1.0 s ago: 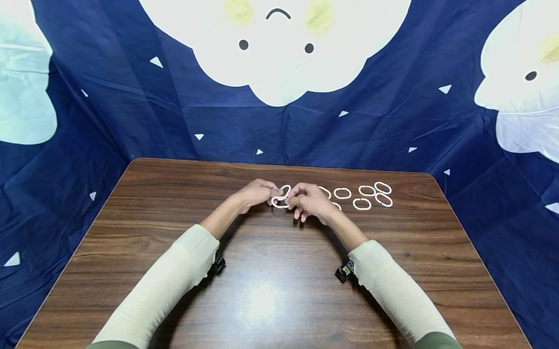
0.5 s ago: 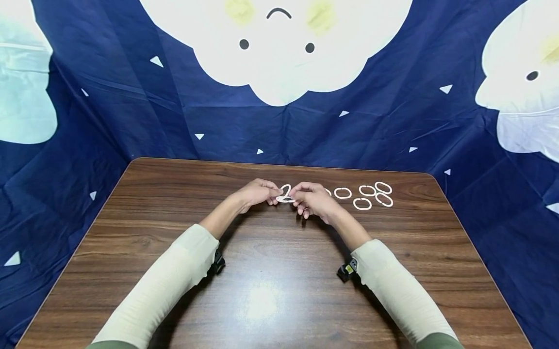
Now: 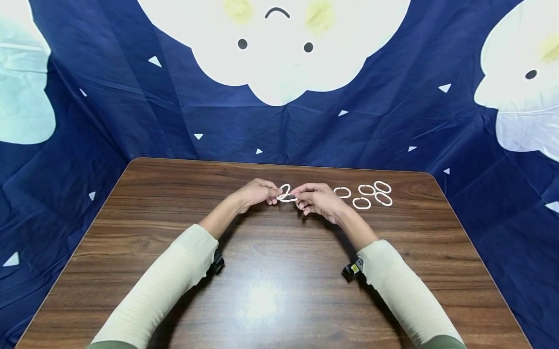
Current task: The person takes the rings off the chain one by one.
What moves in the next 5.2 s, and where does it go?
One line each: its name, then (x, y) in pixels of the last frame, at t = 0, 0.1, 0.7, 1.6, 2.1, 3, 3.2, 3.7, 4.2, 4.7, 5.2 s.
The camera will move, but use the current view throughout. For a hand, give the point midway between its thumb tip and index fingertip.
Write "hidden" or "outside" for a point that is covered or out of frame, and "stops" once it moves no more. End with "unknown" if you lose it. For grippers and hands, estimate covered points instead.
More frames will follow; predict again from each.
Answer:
white plastic oval ring: (287, 198) (287, 197) (292, 195) (291, 193) (292, 195) (320, 210) (320, 217) (315, 220) stops
left hand: (275, 196) (275, 196) (274, 196) (273, 189) (271, 184) (260, 192) stops
right hand: (285, 196) (285, 197) (288, 196) (285, 187) (287, 190) (315, 207) (316, 214) (314, 219) stops

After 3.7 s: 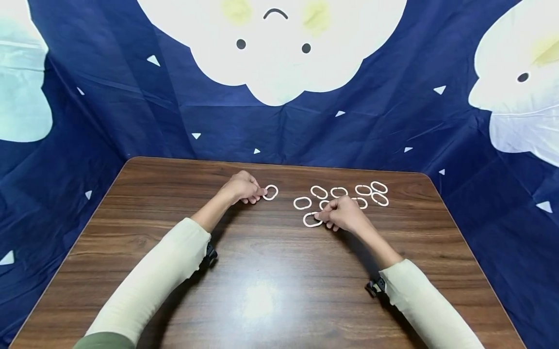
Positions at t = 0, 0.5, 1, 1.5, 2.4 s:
right hand: (312, 219) (311, 219) (311, 218) (310, 218) (324, 214)

